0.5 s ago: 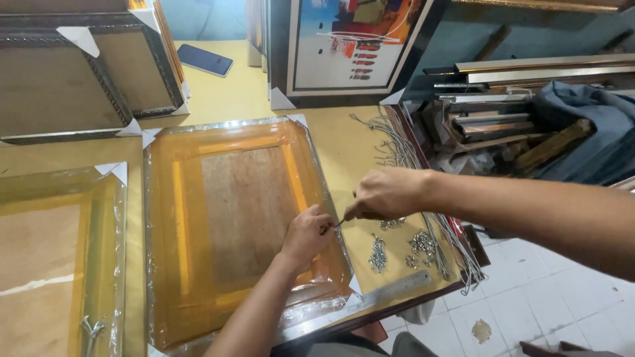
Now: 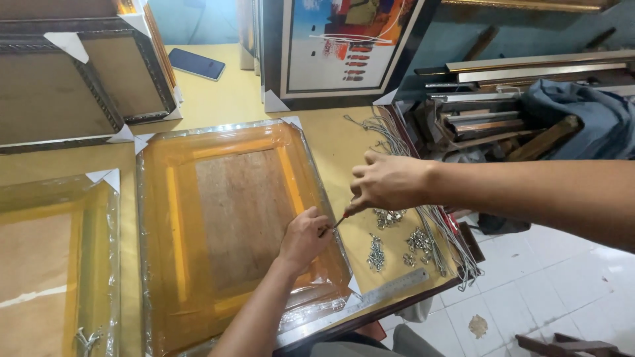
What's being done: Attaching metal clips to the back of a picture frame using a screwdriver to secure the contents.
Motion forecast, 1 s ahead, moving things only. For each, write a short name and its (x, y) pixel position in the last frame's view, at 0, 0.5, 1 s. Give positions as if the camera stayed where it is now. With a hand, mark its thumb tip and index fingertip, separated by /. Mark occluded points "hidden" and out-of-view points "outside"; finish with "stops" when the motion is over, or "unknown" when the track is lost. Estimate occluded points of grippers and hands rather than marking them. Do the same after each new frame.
right hand: (368, 196)/(353, 210) (353, 209)/(346, 186) (355, 200)/(359, 212)

